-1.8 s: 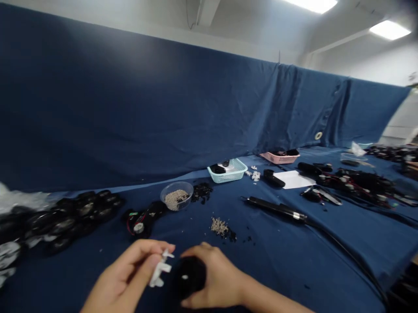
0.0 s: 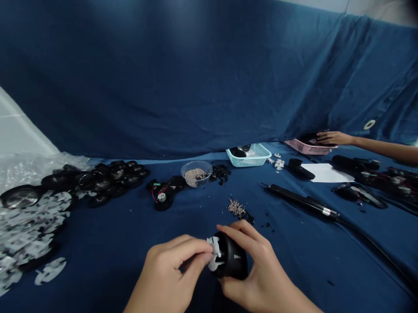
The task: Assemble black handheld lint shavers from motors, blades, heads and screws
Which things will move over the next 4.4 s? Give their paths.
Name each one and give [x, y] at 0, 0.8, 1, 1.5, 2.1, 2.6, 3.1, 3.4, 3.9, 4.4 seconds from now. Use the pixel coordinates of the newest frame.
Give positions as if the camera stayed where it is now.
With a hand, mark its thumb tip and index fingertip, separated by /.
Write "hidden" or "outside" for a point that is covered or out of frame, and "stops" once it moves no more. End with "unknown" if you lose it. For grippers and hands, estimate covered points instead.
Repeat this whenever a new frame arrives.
black lint shaver body: [231, 259] [216, 270] [204, 255] [200, 279] [200, 279] [200, 279] [210, 272] [195, 276] [181, 271] [175, 265]
white plastic blade rotor: [214, 253] [220, 256] [214, 243] [209, 237] hidden hidden hidden hidden hidden hidden
round black mesh shaver head: hidden hidden hidden hidden [202, 237] [200, 213] [210, 238] [206, 244] [206, 247] [197, 230]
left hand: [209, 251]/[217, 259] [147, 256]/[157, 234] [92, 225]/[96, 220] [102, 205]/[96, 205] [211, 259]/[192, 210] [210, 230]/[194, 193] [222, 259]/[215, 229] [202, 271]/[208, 226] [195, 231]/[207, 223] [184, 227]/[189, 217]
right hand: [230, 278]/[214, 229] [222, 284]/[213, 235] [216, 263]/[209, 229] [221, 251]/[217, 216] [204, 234]/[202, 223] [197, 217]/[201, 198] [216, 249]/[197, 242] [219, 261]/[189, 236] [218, 258]/[192, 243] [203, 237]/[203, 213]

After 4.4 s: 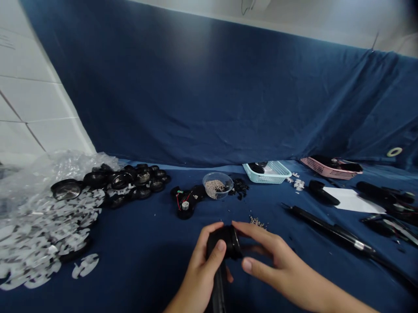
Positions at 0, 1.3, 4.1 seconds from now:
black lint shaver body: [219, 274] [192, 255] hidden
black lint shaver body: [257, 168] [257, 168] [224, 256]
left hand: [223, 237]/[221, 227] [199, 222]/[199, 209] [221, 219]/[242, 232]
right hand: [245, 249]/[237, 225] [206, 222]/[197, 190] [260, 226]/[253, 220]

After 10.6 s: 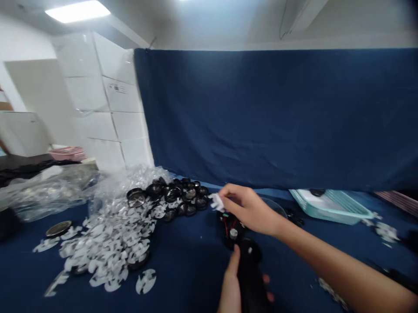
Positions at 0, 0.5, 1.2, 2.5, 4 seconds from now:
black lint shaver body: [251, 280] [262, 291] [259, 283] [259, 283] [253, 283]
white plastic blade rotor: [217, 203] [275, 256] [272, 252] [269, 253] [247, 243]
left hand: [242, 248]/[259, 259] [251, 251]/[250, 238] [259, 256]/[246, 237] [255, 252]/[246, 236] [246, 242]/[245, 238]
right hand: [220, 200]/[218, 207] [285, 254]/[280, 256] [279, 249]/[276, 247] [277, 250]/[276, 256] [310, 201]/[306, 204]

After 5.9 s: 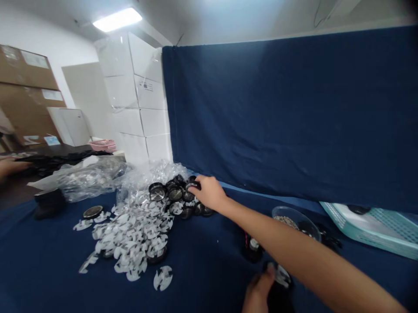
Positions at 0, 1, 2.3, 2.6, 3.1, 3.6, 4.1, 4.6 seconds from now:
black lint shaver body: [281, 296] [275, 296] outside outside [286, 305] [283, 299] [283, 290] [283, 291]
white plastic blade rotor: [281, 276] [266, 251] hidden hidden hidden hidden hidden hidden
round black mesh shaver head: [194, 186] [290, 251] [293, 274] [309, 296] [295, 273] [297, 277] [299, 275] [297, 272]
left hand: [266, 266]/[273, 268] [261, 250]/[273, 259] [266, 266]/[271, 254] [283, 276]/[282, 261] [284, 271]/[268, 250] [280, 271]/[268, 249] [283, 273]/[268, 249] unknown
right hand: [191, 189]/[194, 185] [290, 238]/[282, 227] [299, 300]/[277, 252] outside/[290, 280] [304, 284]/[285, 261] outside/[289, 248] [301, 260]/[283, 270] [294, 278]/[286, 263]

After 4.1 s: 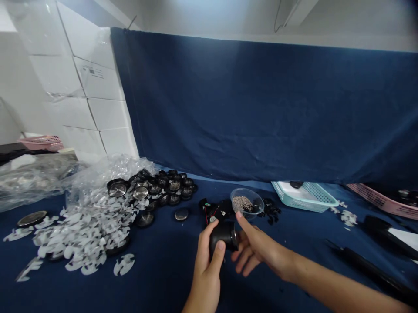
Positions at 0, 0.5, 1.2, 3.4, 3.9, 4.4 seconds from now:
black lint shaver body: [297, 184] [297, 184] [297, 184] hidden [301, 173] outside
right hand: [235, 224]/[226, 236] [228, 238]/[227, 229] [232, 226]/[226, 226] [291, 178]/[296, 177] [298, 170]/[300, 173] [332, 256]/[359, 286]

